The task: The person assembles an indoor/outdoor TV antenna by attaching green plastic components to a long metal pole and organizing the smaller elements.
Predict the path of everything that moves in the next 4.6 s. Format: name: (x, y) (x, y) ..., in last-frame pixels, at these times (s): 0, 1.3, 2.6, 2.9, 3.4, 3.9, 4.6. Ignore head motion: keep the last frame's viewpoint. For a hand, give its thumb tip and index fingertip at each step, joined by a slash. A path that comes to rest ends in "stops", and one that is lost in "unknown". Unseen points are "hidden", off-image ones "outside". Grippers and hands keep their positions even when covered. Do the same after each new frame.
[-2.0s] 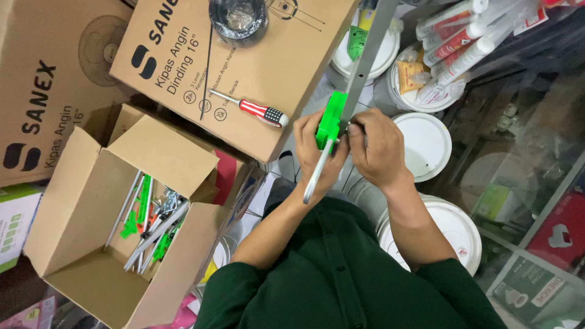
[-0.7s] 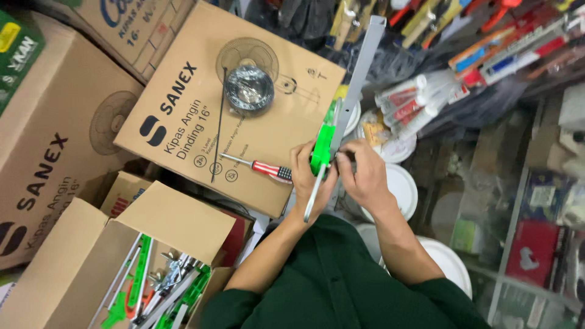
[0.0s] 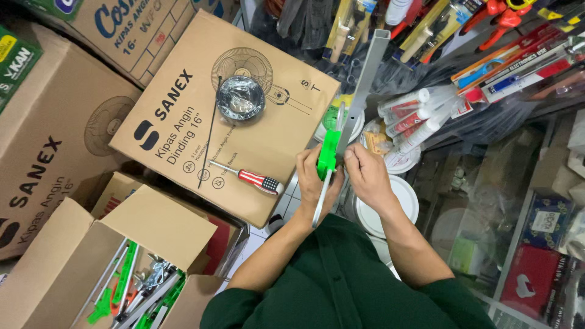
left hand: (338, 165)/(322, 146) (341, 164)/(325, 142) (341, 164)/(327, 144) (341, 162)/(324, 140) (341, 165)/(326, 142) (345, 168)/(333, 146) (344, 166)/(330, 137)
right hand: (345, 153)/(347, 156) (348, 157)/(353, 153) (349, 154)/(350, 158) (348, 158)/(352, 152) (352, 162)/(354, 158) stops

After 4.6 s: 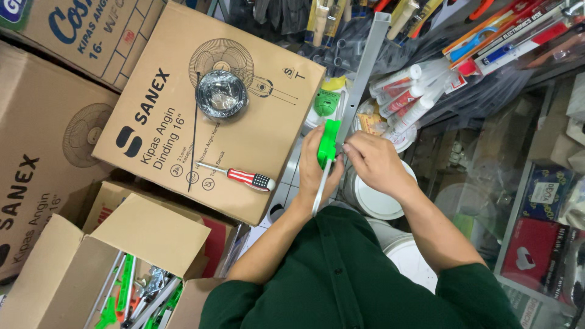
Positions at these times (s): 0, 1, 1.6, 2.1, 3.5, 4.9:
antenna pole with green housing and loop: (332, 141) (330, 140) (329, 140) (332, 142) (327, 140) (319, 129)
left hand: (339, 155)/(321, 127) (337, 156)/(321, 125) (335, 154)/(320, 126) (337, 158)/(323, 129) (332, 154)/(317, 123) (315, 145)/(301, 120)
right hand: (345, 149)/(350, 149) (346, 150)/(350, 147) (342, 151)/(349, 148) (345, 152)/(352, 150) (341, 148)/(345, 141) (359, 145)/(389, 108)

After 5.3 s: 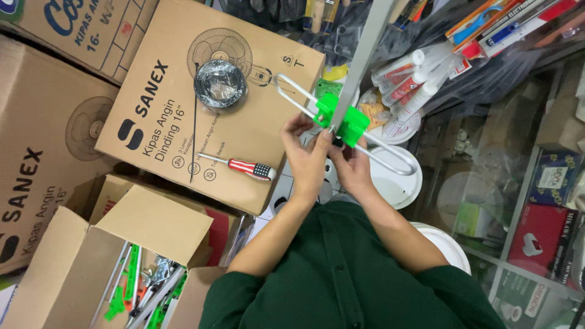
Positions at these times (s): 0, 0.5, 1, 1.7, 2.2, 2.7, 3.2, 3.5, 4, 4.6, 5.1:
antenna pole with green housing and loop: (340, 119) (344, 130) (347, 130) (345, 132) (347, 132) (345, 136) (349, 136) (348, 138) (346, 144) (339, 172) (357, 171)
left hand: (328, 133)/(302, 116) (325, 135)/(326, 138) (333, 137)/(333, 134) (330, 141)/(331, 142) (332, 142)/(330, 141) (326, 135)/(326, 140) (332, 139)/(332, 151) (330, 142)/(334, 151) (328, 151)/(331, 157) (321, 176)/(320, 176) (341, 176)/(339, 176)
right hand: (331, 148)/(337, 130) (335, 146)/(349, 121) (338, 147)/(356, 122) (336, 150)/(355, 127) (338, 151)/(354, 125) (337, 152)/(352, 129) (339, 151)/(359, 128) (338, 152)/(361, 130) (336, 158)/(357, 136) (326, 178)/(342, 160) (341, 180)/(349, 166)

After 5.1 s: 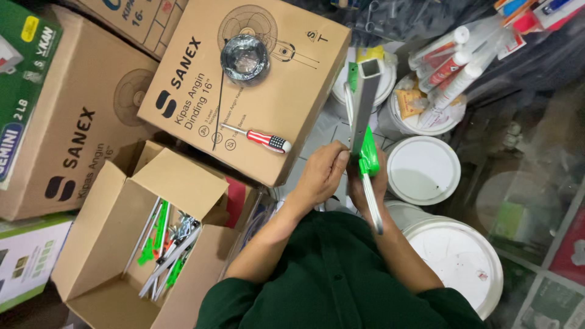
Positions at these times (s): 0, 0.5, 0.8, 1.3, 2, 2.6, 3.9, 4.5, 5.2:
antenna pole with green housing and loop: (366, 152) (370, 157) (364, 155) (333, 148) (336, 150) (337, 142) (311, 94) (301, 35) (295, 42)
left hand: (346, 154)/(346, 154) (353, 158)/(353, 156) (346, 158)/(345, 155) (313, 157)/(314, 155) (313, 156)/(314, 156) (315, 155)/(310, 132) (324, 151)/(332, 129) (344, 171)/(350, 158) (312, 176)/(321, 179)
right hand: (350, 161)/(359, 147) (352, 165)/(368, 149) (344, 162)/(365, 145) (326, 160)/(343, 139) (325, 162)/(343, 140) (324, 154)/(344, 131) (329, 160)/(334, 156) (326, 146)/(336, 117) (300, 164)/(308, 122)

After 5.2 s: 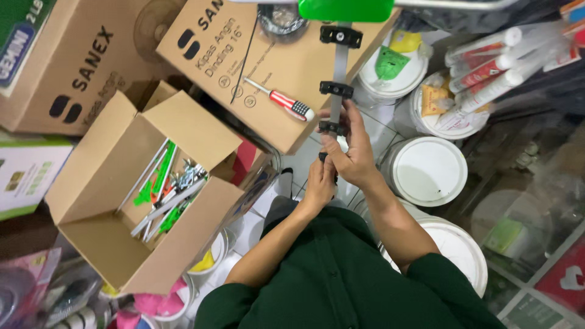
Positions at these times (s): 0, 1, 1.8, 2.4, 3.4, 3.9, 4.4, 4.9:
antenna pole with green housing and loop: (346, 11) (294, 89) (290, 107) (297, 95) (118, 163) (94, 166) (87, 168) (85, 155)
metal U-bolt mounting clamp: (189, 175) (189, 175) (189, 175) (189, 175) (189, 175) (189, 171) (188, 166) (188, 160)
left hand: (329, 156)/(336, 161) (261, 155)/(270, 132) (258, 180)/(256, 169) (240, 211)/(237, 217) (118, 220)/(93, 197) (99, 223)/(77, 201) (94, 224)/(70, 204) (91, 221)/(56, 199)
right hand: (324, 138)/(342, 97) (285, 138)/(285, 128) (260, 152)/(268, 121) (268, 153)/(272, 116) (173, 198)/(169, 176) (181, 181)/(165, 172) (175, 161)/(178, 158) (189, 159)/(183, 162)

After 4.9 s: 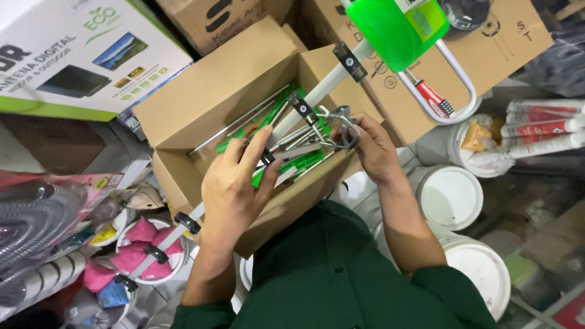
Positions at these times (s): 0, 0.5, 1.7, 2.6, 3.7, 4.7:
antenna pole with green housing and loop: (322, 90) (442, 116) (373, 126) (381, 131) (386, 145) (383, 148)
metal U-bolt mounting clamp: (340, 128) (456, 141) (453, 120) (493, 152) (511, 144) (535, 145)
left hand: (278, 162)/(267, 127) (381, 159)/(387, 131) (367, 141)/(377, 110) (439, 133)/(452, 121) (443, 153)/(461, 137) (441, 153)/(458, 138)
right hand: (351, 128)/(341, 129) (495, 130)/(479, 118) (467, 115)/(461, 120) (513, 154)/(503, 146) (534, 155)/(520, 136) (531, 152)/(546, 142)

